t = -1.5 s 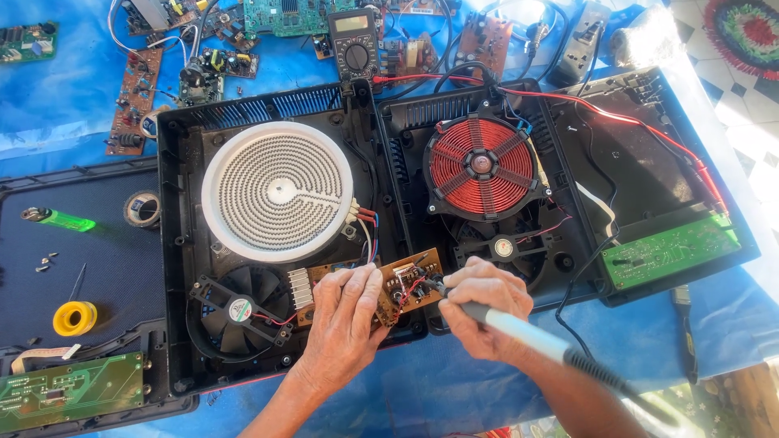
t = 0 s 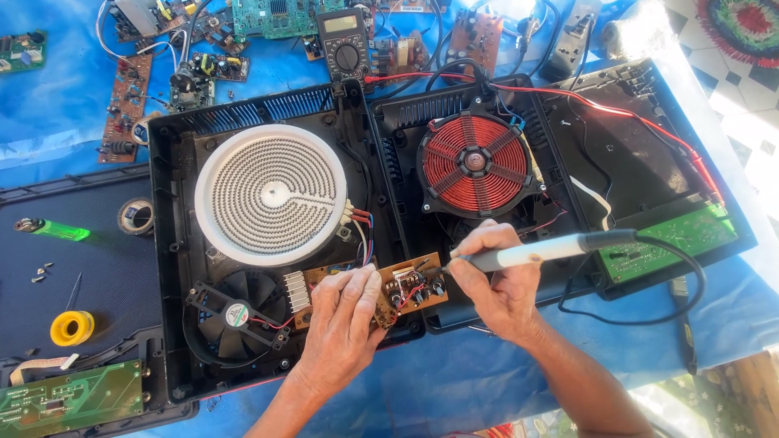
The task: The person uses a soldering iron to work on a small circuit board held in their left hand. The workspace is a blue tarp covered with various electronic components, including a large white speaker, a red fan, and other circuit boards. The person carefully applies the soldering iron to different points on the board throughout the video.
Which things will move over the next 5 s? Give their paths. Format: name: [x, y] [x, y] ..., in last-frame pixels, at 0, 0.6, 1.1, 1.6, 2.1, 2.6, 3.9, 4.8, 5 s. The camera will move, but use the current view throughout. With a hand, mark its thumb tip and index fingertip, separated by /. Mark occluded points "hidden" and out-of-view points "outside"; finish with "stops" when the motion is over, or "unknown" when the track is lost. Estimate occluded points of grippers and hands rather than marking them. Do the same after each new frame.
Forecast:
white and gray soldering iron: [526, 254] [540, 246] [533, 250] [475, 208] [470, 180] [548, 197] [457, 166] outside [771, 151]
right hand: [455, 261]/[461, 253] [480, 252]/[486, 242] [466, 255]/[472, 248] [428, 241]/[438, 238] [431, 223]/[436, 217] [471, 225]/[480, 217] [427, 216]/[432, 213] outside [730, 121]/[736, 125]

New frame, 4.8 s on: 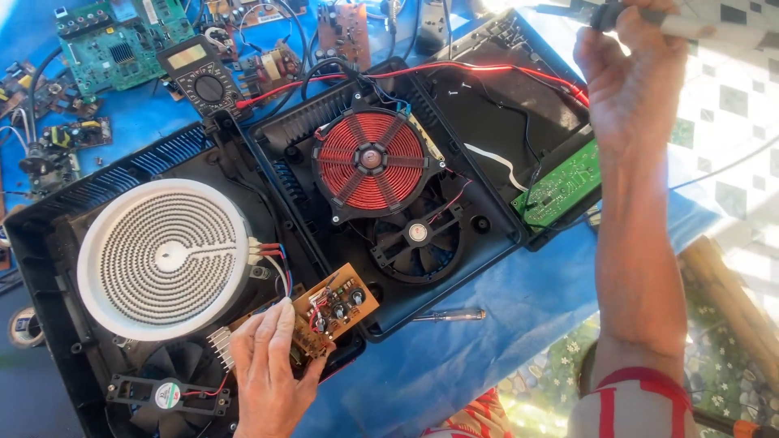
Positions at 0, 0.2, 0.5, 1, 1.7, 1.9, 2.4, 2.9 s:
white and gray soldering iron: [676, 24] [623, 72] [584, 112] [571, 113] [561, 97] [557, 95] [538, 106] [491, 135]
brown circuit board with heatsink: [301, 321] [300, 319] [300, 321] [301, 318] [306, 321] [305, 321] [302, 325] [289, 333]
right hand: [614, 20]/[627, 9] [579, 54]/[584, 57] [560, 103]/[564, 96] [545, 111]/[558, 105] [556, 108]/[552, 95] [569, 107]/[557, 106] [505, 157]/[479, 133] [314, 363]/[309, 354]

